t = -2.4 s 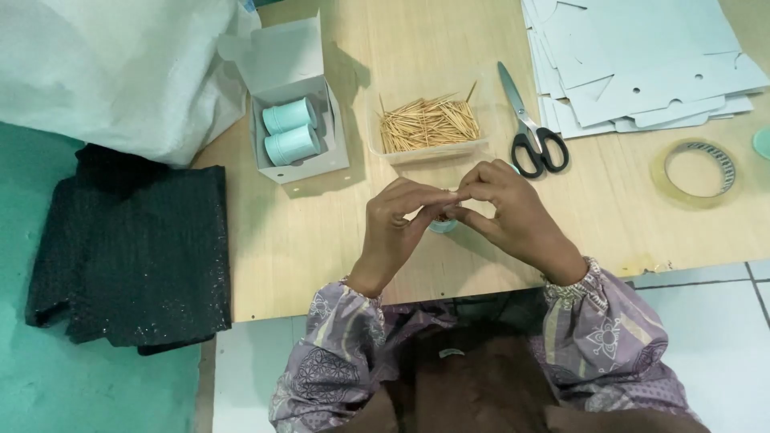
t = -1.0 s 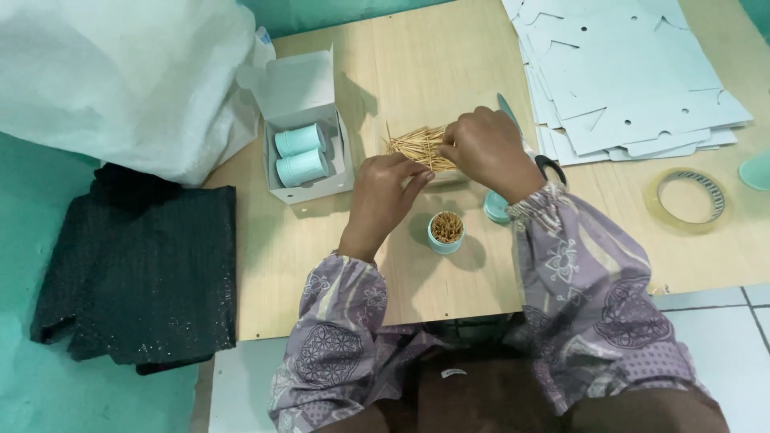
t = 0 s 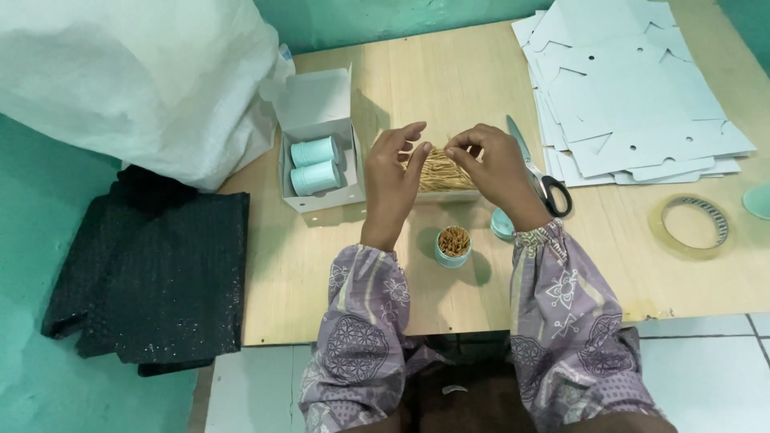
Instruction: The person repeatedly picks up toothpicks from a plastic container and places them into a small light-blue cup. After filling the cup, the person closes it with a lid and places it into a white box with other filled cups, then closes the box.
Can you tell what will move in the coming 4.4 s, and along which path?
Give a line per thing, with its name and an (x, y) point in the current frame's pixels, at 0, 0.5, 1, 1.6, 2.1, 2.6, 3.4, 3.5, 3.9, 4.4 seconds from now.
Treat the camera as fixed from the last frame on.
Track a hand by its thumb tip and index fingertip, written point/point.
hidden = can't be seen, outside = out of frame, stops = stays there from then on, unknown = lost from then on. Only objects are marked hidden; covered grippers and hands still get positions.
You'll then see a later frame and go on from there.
left hand: (428, 144)/(423, 124) (450, 148)/(450, 137) (459, 153)/(455, 142) (450, 146)/(445, 136) (438, 140)/(433, 127) (438, 141)/(435, 129) (435, 139)/(426, 128) (434, 138)/(427, 128) (436, 140)/(430, 129) (440, 144)/(434, 129)
right hand: (449, 151)/(449, 148) (455, 133)/(455, 134) (467, 122)/(460, 106) (457, 135)/(437, 119) (441, 156)/(438, 156) (444, 151)/(434, 152) (441, 151)/(440, 149) (439, 151)/(439, 150) (443, 155)/(441, 152) (442, 158)/(437, 160)

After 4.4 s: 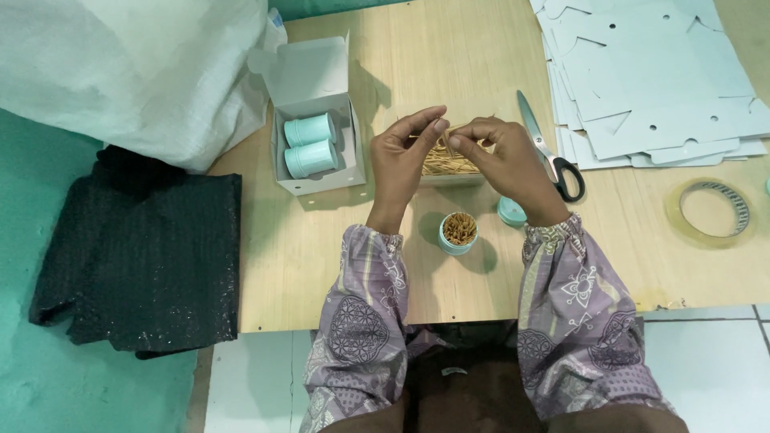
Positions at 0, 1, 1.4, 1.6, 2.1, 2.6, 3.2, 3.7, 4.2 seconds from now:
small bunch of toothpicks: (446, 136) (468, 227) (476, 228) (476, 231) hidden hidden hidden hidden hidden
left hand: (446, 124)/(440, 107) (473, 217)/(481, 207) (472, 224)/(479, 218) (473, 229)/(480, 224) (459, 173)/(460, 164) (430, 150)/(434, 144) (438, 124)/(440, 113) (462, 147)/(461, 137) (457, 138)/(459, 129)
right hand: (448, 139)/(442, 142) (461, 232)/(469, 229) (483, 223)/(481, 219) (484, 223)/(484, 213) (489, 180)/(489, 174) (445, 164)/(455, 158) (453, 144)/(455, 143) (457, 129)/(464, 130) (464, 126)/(465, 127)

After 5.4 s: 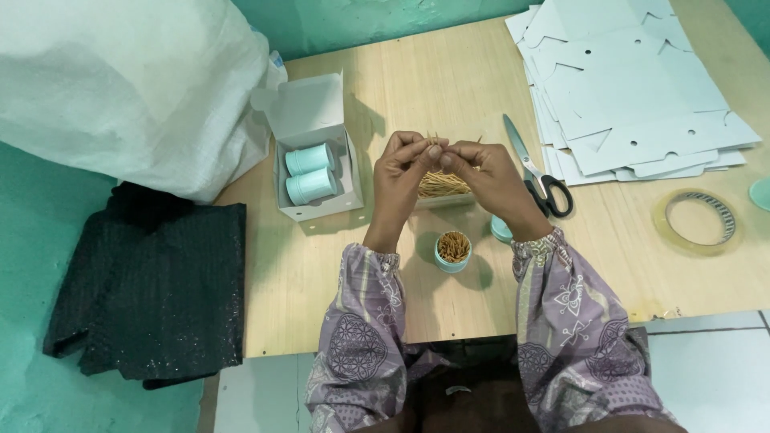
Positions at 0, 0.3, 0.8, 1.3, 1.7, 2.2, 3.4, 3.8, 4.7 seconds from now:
small bunch of toothpicks: (437, 144) (432, 148) (429, 157) (434, 153) (435, 158) (448, 191) (464, 246) hidden hidden
left hand: (441, 146)/(442, 135) (433, 147)/(435, 129) (421, 140)/(411, 119) (435, 145)/(435, 126) (442, 151)/(439, 135) (456, 184)/(452, 168) (457, 244)/(463, 237) (436, 170)/(438, 167) (445, 155)/(441, 134)
right hand: (437, 153)/(428, 163) (438, 158)/(433, 169) (432, 169)/(429, 163) (435, 165)/(437, 163) (435, 165)/(435, 162) (448, 202)/(450, 197) (470, 237)/(471, 231) (453, 171)/(456, 173) (448, 151)/(453, 152)

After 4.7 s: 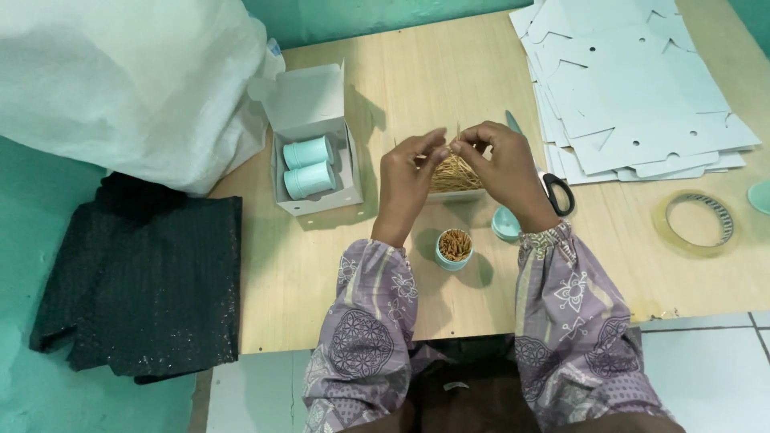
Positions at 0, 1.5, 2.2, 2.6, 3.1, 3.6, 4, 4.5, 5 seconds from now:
small bunch of toothpicks: (452, 144) (435, 145) (434, 145) (435, 144) (436, 145) (438, 150) (455, 213) (462, 248) (463, 247)
left hand: (450, 150)/(446, 129) (438, 137)/(443, 125) (430, 134)/(428, 121) (432, 134)/(430, 121) (440, 138)/(434, 120) (446, 142)/(440, 121) (466, 198)/(467, 185) (464, 242)/(470, 235) (463, 243)/(468, 236)
right hand: (453, 146)/(458, 147) (431, 153)/(424, 149) (436, 149)/(426, 154) (438, 150)/(431, 155) (436, 154)/(435, 153) (438, 157)/(437, 156) (452, 214)/(453, 210) (459, 250)/(464, 243) (466, 245)/(468, 242)

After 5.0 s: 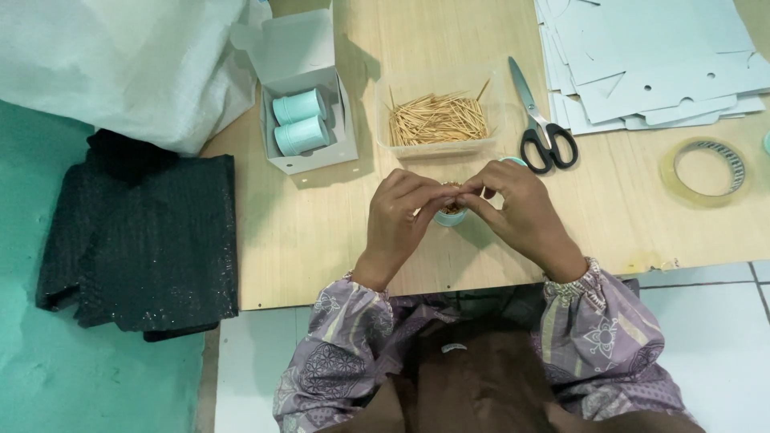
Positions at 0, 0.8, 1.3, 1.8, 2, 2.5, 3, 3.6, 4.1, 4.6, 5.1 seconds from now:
left hand: (453, 195)/(457, 187) (450, 177)/(452, 166) (411, 125)/(413, 128) (423, 99)/(427, 94) (432, 94)/(434, 84) (433, 87)/(430, 77) (441, 91)/(434, 77) (423, 83)/(415, 62) (425, 83)/(420, 64) (432, 86)/(425, 65) (443, 99)/(437, 77)
right hand: (456, 199)/(459, 195) (467, 179)/(472, 173) (455, 123)/(458, 133) (452, 114)/(453, 112) (440, 106)/(446, 104) (444, 103)/(445, 103) (437, 102)/(436, 102) (435, 113)/(434, 107) (440, 101)/(430, 104) (434, 105)/(430, 107) (437, 117)/(432, 117)

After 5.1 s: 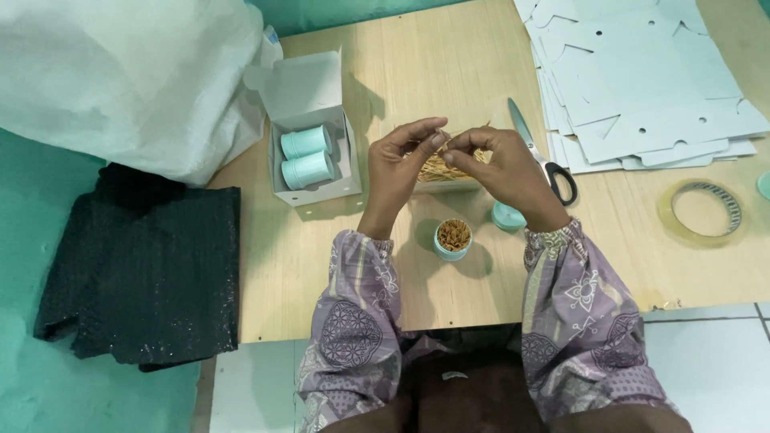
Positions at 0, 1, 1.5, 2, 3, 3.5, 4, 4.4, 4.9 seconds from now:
small bunch of toothpicks: (444, 147) (461, 233) hidden hidden hidden hidden hidden hidden hidden
small bunch of toothpicks: hidden hidden hidden hidden (455, 134) (436, 138) (439, 142) (429, 134) (436, 136)
left hand: (451, 139)/(446, 119) (458, 235)/(461, 231) (454, 207)/(456, 200) (418, 156)/(418, 158) (437, 132)/(428, 106) (433, 128)/(415, 97) (441, 134)/(428, 105) (425, 126)/(404, 96) (435, 130)/(424, 103)
right hand: (445, 155)/(441, 155) (468, 230)/(468, 227) (474, 204)/(476, 201) (455, 170)/(460, 168) (458, 138)/(456, 137) (441, 146)/(436, 150) (445, 144)/(436, 153) (445, 151)/(436, 144) (441, 148)/(435, 144)

